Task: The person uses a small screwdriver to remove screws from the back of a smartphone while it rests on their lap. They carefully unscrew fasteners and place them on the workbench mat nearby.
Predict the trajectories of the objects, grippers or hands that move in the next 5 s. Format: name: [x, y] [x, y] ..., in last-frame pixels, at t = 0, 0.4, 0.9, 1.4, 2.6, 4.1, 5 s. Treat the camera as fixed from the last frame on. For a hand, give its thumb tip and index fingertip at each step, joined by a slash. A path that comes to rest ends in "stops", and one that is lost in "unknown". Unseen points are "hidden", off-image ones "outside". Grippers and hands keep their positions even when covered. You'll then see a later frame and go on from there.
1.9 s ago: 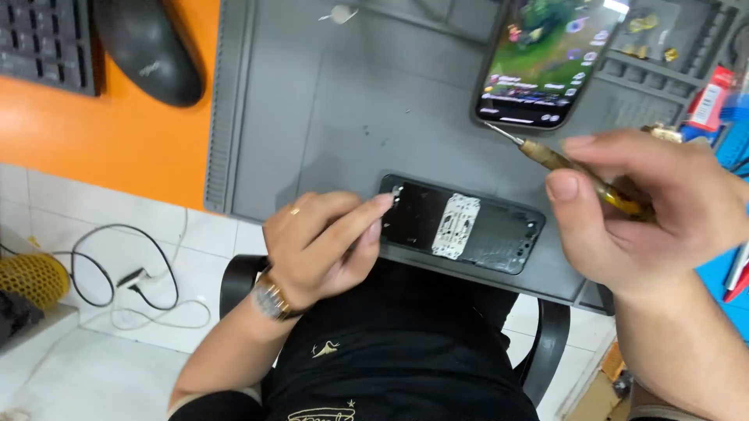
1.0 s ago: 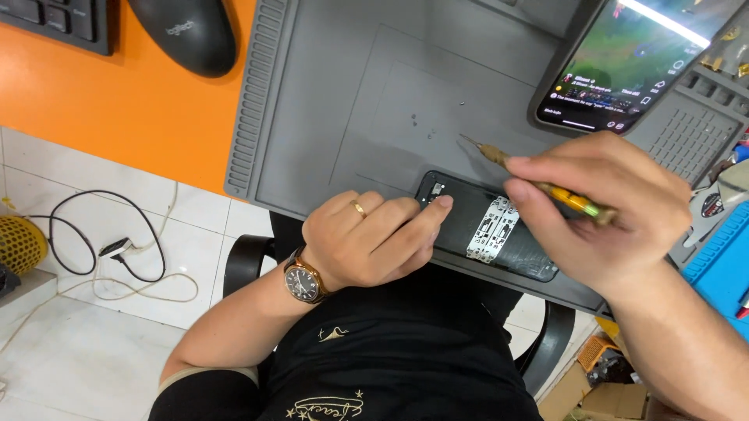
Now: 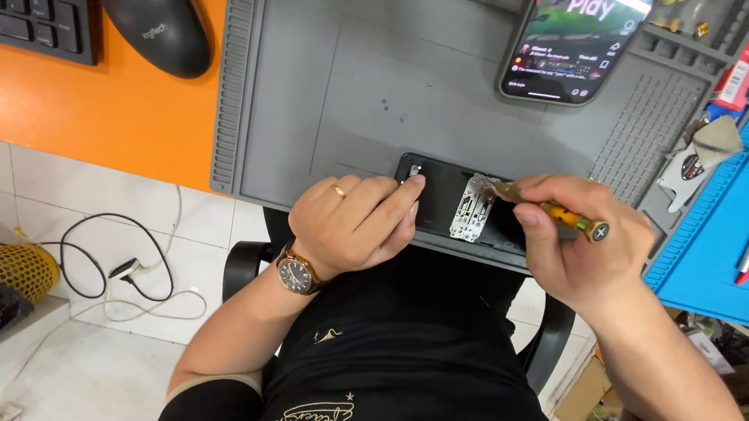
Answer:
gold and orange precision screwdriver: [545, 208] [539, 207] [544, 201] [533, 206] [556, 208] [627, 145] [490, 137]
left hand: [405, 203]/[420, 179] [406, 199]/[421, 182] [406, 202]/[418, 182] [406, 201]/[421, 183] [415, 199]/[427, 186] [426, 141]/[430, 105] [422, 166]/[422, 167]
right hand: [528, 206]/[538, 191] [515, 201]/[526, 191] [524, 198]/[534, 182] [516, 197]/[520, 164] [509, 211]/[513, 198] [588, 138]/[601, 127] [478, 148]/[480, 125]

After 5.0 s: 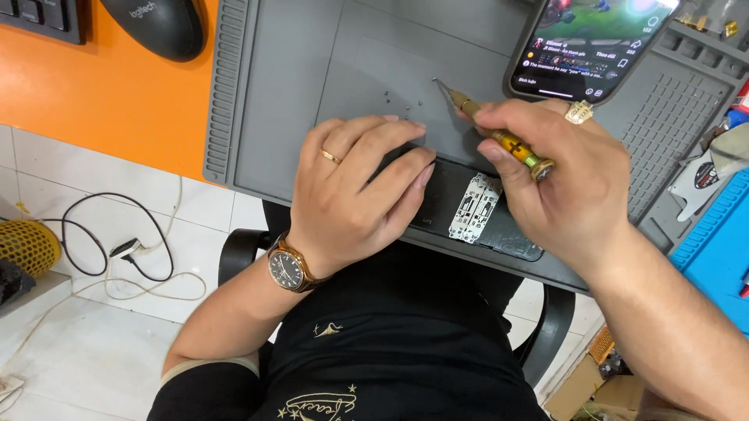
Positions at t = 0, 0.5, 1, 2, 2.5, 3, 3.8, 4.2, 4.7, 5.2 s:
gold and orange precision screwdriver: [497, 132] [551, 186] [537, 192] [535, 199] [575, 207] [542, 206] [532, 223] [527, 233] outside [597, 156]
tiny screw: [434, 80] [439, 131] [443, 180] [442, 186] [489, 183] hidden hidden hidden hidden hidden
left hand: [424, 161]/[424, 161] [452, 177]/[437, 159] [443, 173]/[433, 175] [434, 175]/[436, 179] [432, 179]/[435, 162] [431, 182]/[436, 169] [443, 230]/[446, 196] [443, 214]/[449, 188] [451, 204]/[456, 178] [451, 206]/[455, 182]
right hand: [484, 143]/[487, 119] [541, 200]/[522, 170] [532, 202]/[512, 181] [529, 209]/[513, 187] [559, 208]/[564, 186] [533, 212]/[526, 180] [509, 178]/[567, 226] [580, 222]/[530, 218] [747, 79]/[721, 85] [587, 130]/[576, 112]

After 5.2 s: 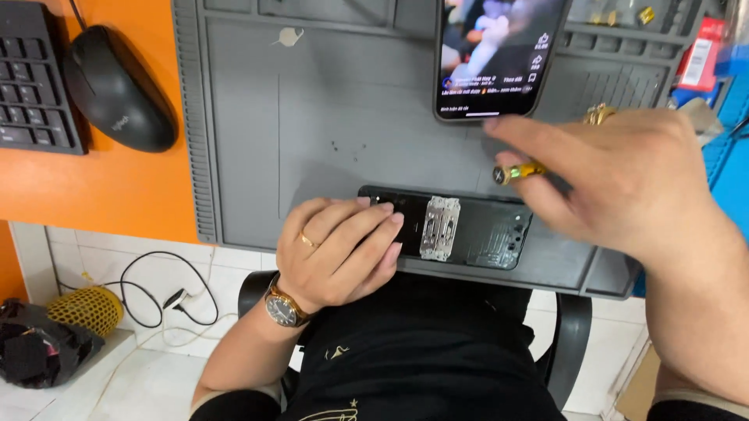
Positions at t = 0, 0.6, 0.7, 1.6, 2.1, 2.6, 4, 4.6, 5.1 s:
gold and orange precision screwdriver: [532, 170] [540, 158] [538, 153] [543, 138] [530, 145] [546, 149] [541, 151] [473, 262] [445, 226]
left hand: [393, 244]/[399, 218] [392, 246]/[395, 225] [392, 243]/[395, 224] [390, 246]/[395, 223] [390, 244]/[395, 223] [390, 242]/[395, 221] [387, 246]/[393, 224] [382, 241]/[383, 220] [370, 234]/[377, 208]
right hand: [519, 147]/[504, 133] [549, 138]/[503, 100] [545, 137]/[502, 99] [554, 136]/[520, 57] [539, 131]/[492, 83] [569, 136]/[513, 93] [560, 137]/[506, 92] [430, 263]/[424, 221] [406, 216]/[398, 192]

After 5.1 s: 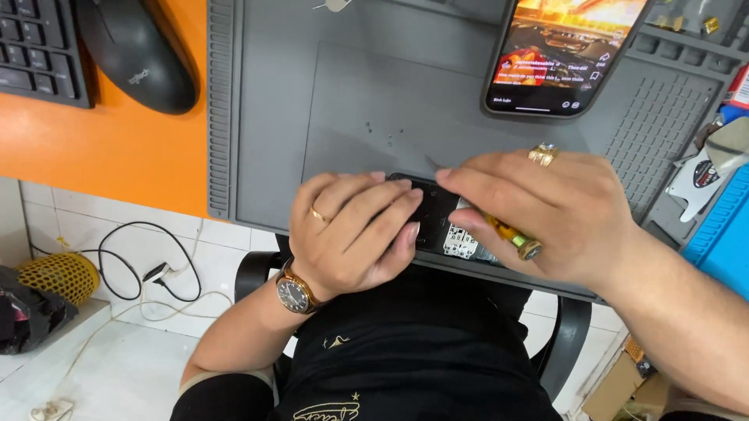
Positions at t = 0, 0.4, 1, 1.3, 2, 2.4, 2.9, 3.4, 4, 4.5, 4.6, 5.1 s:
gold and orange precision screwdriver: [491, 221] [486, 212] [475, 211] [461, 212] [505, 249] [498, 266] [499, 272] [505, 277] [513, 278] [516, 277] [517, 277] [538, 217]
tiny screw: [389, 143] [389, 143] [389, 143] [389, 143] [413, 177] [412, 200] hidden hidden hidden hidden hidden hidden
left hand: [413, 223]/[418, 196] [416, 229]/[423, 206] [419, 231]/[423, 207] [397, 215]/[406, 202] [417, 206]/[394, 177] [418, 197]/[411, 194] [414, 195]/[415, 197] [413, 188]/[420, 205] [428, 201]/[428, 206] [428, 199]/[430, 210] [427, 198]/[430, 209] [429, 204]/[427, 204]
right hand: [449, 207]/[444, 181] [449, 204]/[442, 179] [447, 201]/[428, 172] [437, 199]/[416, 171] [463, 256]/[448, 211] [455, 270]/[442, 230] [456, 277]/[441, 235] [486, 283]/[479, 241] [487, 288]/[482, 244] [471, 278]/[477, 241] [471, 278]/[482, 244] [516, 232]/[493, 203]

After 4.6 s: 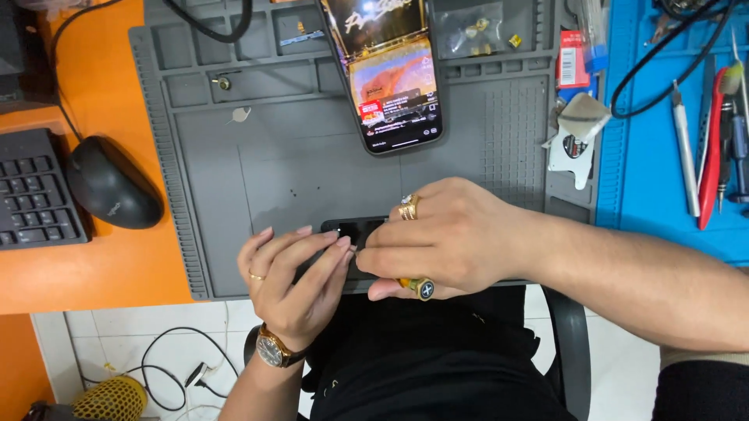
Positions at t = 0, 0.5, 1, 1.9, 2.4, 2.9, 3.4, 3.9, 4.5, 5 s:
gold and orange precision screwdriver: [405, 281] [408, 229] [409, 235] [405, 244] [399, 246] [404, 244] [412, 250] [405, 262] [467, 237] [462, 270]
left hand: [344, 238]/[346, 245] [345, 242]/[342, 242] [342, 249]/[340, 249] [333, 253]/[336, 260] [352, 249]/[341, 252] [358, 252]/[340, 252] [343, 256]/[336, 255] [343, 257]/[335, 257] [328, 276]/[328, 276] [340, 264]/[330, 271]
right hand: [365, 292]/[372, 262] [391, 245]/[381, 227] [401, 248]/[399, 242] [396, 255]/[390, 241] [381, 263]/[381, 247] [387, 260]/[388, 246] [401, 264]/[393, 249] [380, 280]/[397, 264] [445, 247]/[459, 229] [445, 276]/[456, 251]

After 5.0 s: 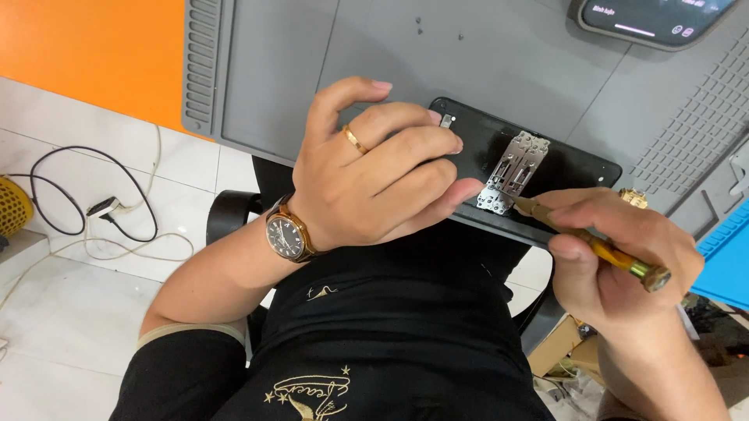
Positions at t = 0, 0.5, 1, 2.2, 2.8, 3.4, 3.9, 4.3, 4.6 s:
gold and orange precision screwdriver: [588, 240] [545, 264] [507, 212] hidden outside outside [683, 184] outside outside
left hand: [475, 177]/[434, 177] [484, 166]/[450, 168] [477, 165]/[458, 165] [459, 151]/[473, 166] [488, 164]/[473, 166] [489, 174]/[471, 166] [492, 171]/[463, 168] [493, 168]/[464, 172] [490, 165]/[468, 172]
right hand: [562, 238]/[585, 214] [542, 237]/[506, 248] [495, 214]/[582, 292] outside outside outside/[720, 96] [658, 178]/[657, 161] [744, 60]/[733, 90] outside/[714, 107]

